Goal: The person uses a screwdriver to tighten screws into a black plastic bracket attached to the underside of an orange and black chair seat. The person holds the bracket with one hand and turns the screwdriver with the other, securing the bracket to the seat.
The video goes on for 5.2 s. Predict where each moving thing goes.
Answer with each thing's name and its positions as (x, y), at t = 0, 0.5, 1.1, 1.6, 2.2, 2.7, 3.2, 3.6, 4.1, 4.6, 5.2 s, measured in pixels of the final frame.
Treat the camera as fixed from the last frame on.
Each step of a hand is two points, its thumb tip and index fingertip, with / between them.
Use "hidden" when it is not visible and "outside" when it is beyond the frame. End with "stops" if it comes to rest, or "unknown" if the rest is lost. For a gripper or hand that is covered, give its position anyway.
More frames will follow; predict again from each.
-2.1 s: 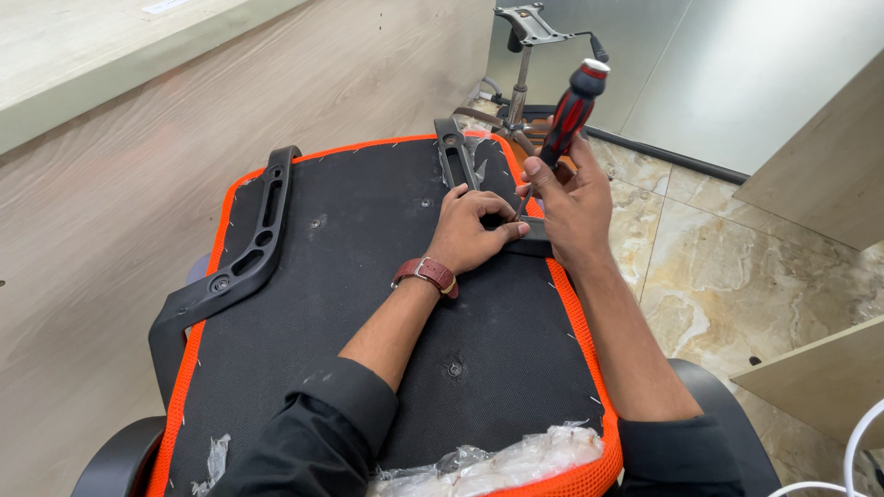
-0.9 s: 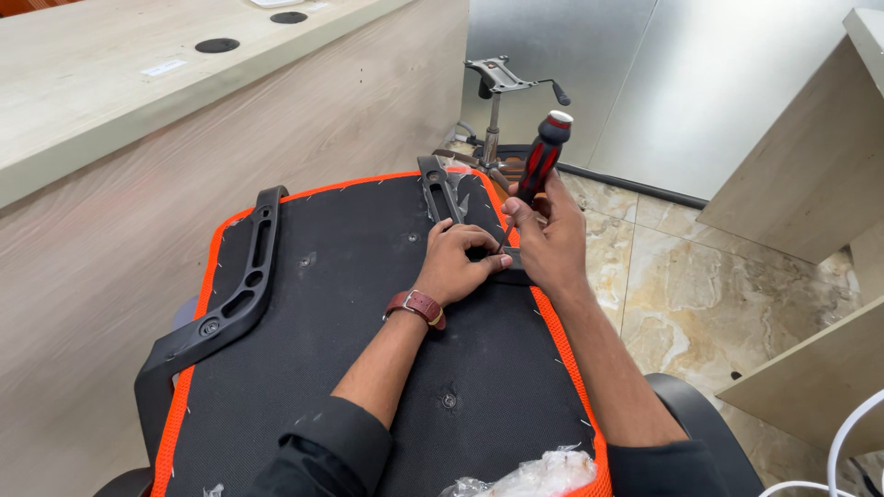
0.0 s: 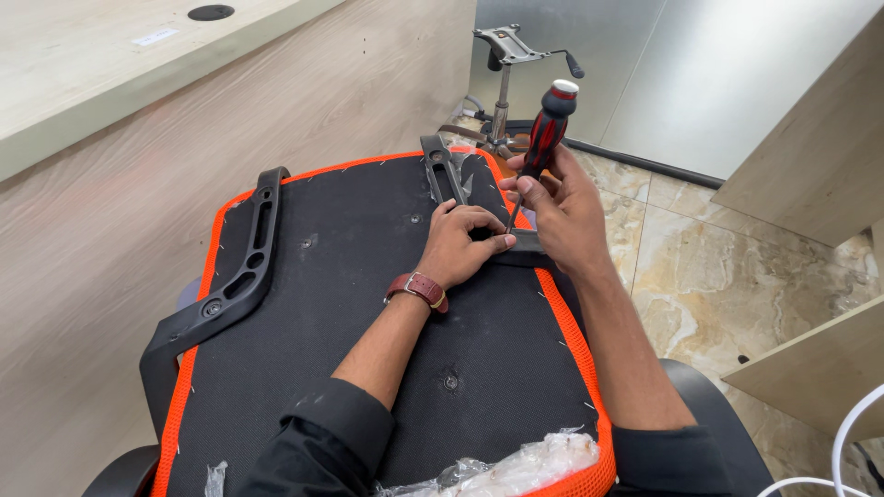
red and black screwdriver: (543, 145) (526, 147) (545, 136) (427, 135) (433, 126) (439, 123) (430, 121) (432, 123) (415, 133) (413, 138) (422, 129)
left hand: (512, 242)/(503, 238) (510, 242)/(501, 240) (506, 239)/(503, 233) (415, 194)/(420, 193) (421, 218)/(417, 207) (416, 212)/(414, 205) (413, 209)/(412, 202) stops
right hand: (520, 181)/(524, 143) (500, 186)/(517, 158) (511, 177)/(522, 152) (414, 160)/(418, 138) (415, 145)/(423, 131) (416, 159)/(426, 147) (413, 157)/(415, 141) (411, 158)/(413, 141) (399, 164)/(403, 145) (399, 161)/(395, 140) (407, 150)/(404, 132)

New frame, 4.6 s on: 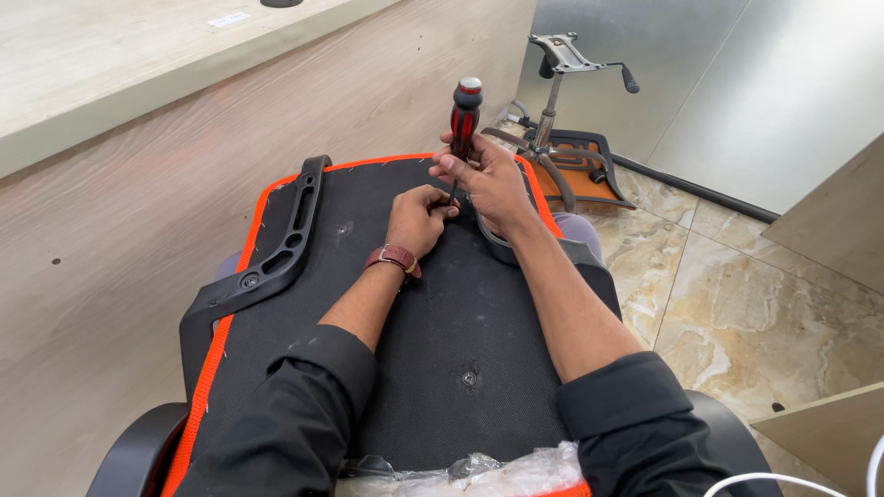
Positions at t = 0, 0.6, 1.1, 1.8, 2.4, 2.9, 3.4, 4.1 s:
red and black screwdriver: (463, 135) (472, 127) (458, 126) (486, 162) (489, 163) (462, 110) (479, 123) (463, 123)
left hand: (447, 205)/(452, 202) (449, 204)/(452, 201) (445, 205)/(451, 198) (341, 200)/(299, 194) (324, 208)/(305, 216) (445, 212)/(453, 192) (442, 217)/(458, 199) (455, 209)/(455, 199)
right hand: (447, 157)/(445, 136) (456, 147)/(453, 129) (443, 146)/(440, 139) (480, 174)/(507, 161) (492, 188)/(511, 175) (446, 131)/(448, 117) (462, 143)/(462, 129) (447, 146)/(456, 121)

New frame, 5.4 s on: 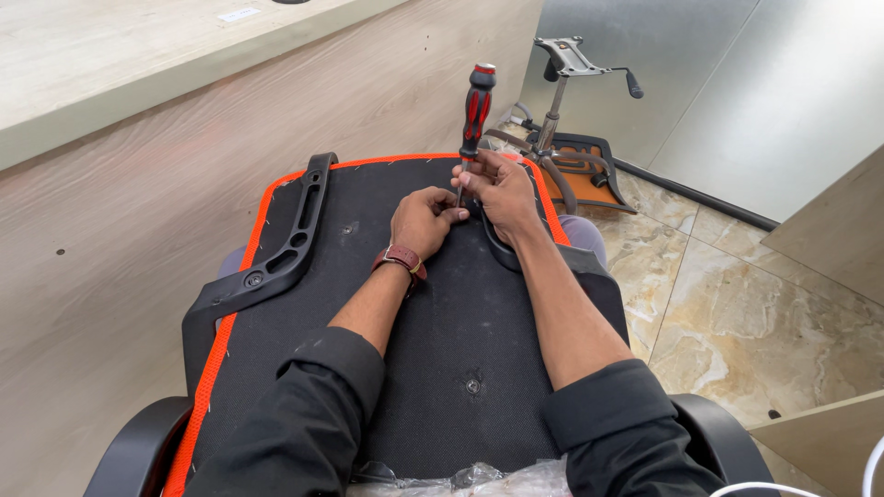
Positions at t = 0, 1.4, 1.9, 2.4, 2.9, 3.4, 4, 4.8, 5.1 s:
red and black screwdriver: (474, 124) (487, 131) (488, 130) (485, 128) (491, 129) stops
right hand: (461, 177)/(463, 158) (465, 154)/(473, 142) (461, 158)/(475, 135) (459, 159)/(474, 131) (466, 158)/(476, 133) (466, 154)/(477, 132) stops

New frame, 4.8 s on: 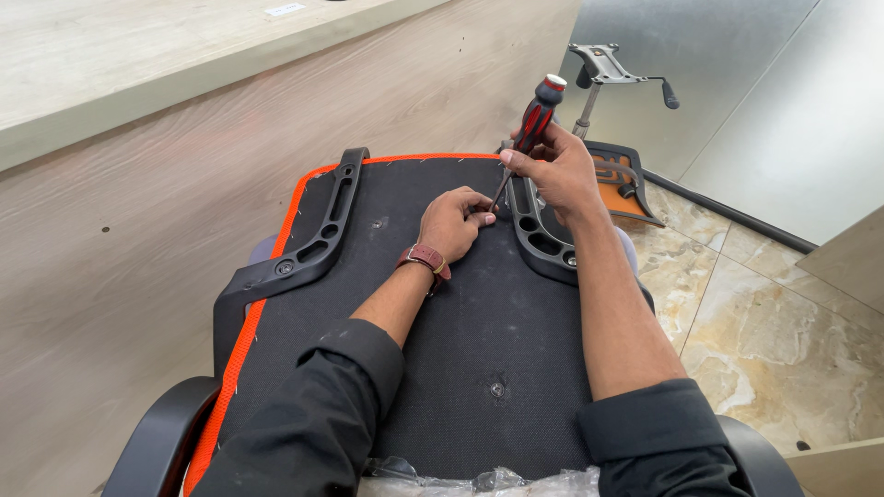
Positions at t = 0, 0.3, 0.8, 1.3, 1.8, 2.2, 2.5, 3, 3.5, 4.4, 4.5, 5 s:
red and black screwdriver: (530, 131) (530, 131) (531, 130) (529, 131) (526, 130) (515, 136) (514, 135) (513, 137) (517, 135) stops
right hand: (503, 156)/(515, 136) (502, 156)/(515, 137) (503, 156)/(515, 136) (501, 157)/(513, 138) (500, 160)/(510, 135) (495, 169)/(500, 140) (494, 165)/(500, 145) (493, 168)/(500, 145) stops

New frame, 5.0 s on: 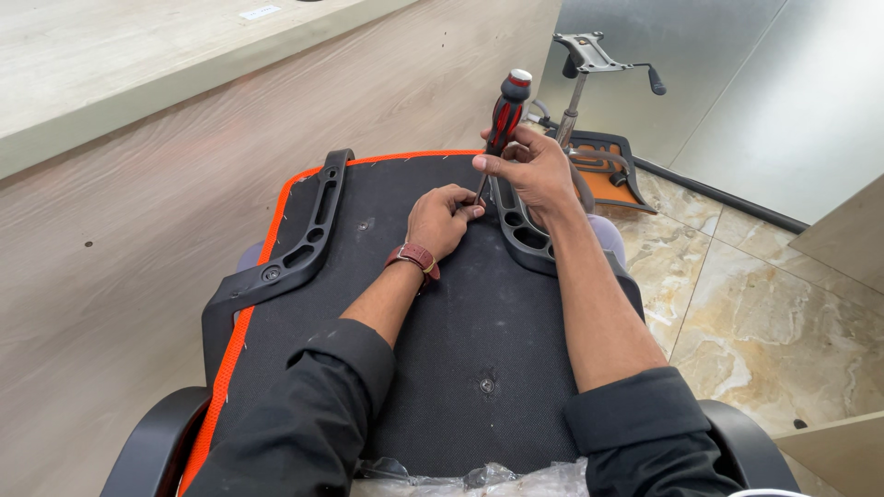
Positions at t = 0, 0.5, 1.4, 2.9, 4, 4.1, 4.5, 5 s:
right hand: (474, 165)/(485, 134) (479, 164)/(486, 132) (486, 156)/(489, 132) (479, 165)/(486, 143) (488, 165)/(486, 133) (484, 164)/(484, 136) (485, 162)/(484, 135) (491, 154)/(493, 134)

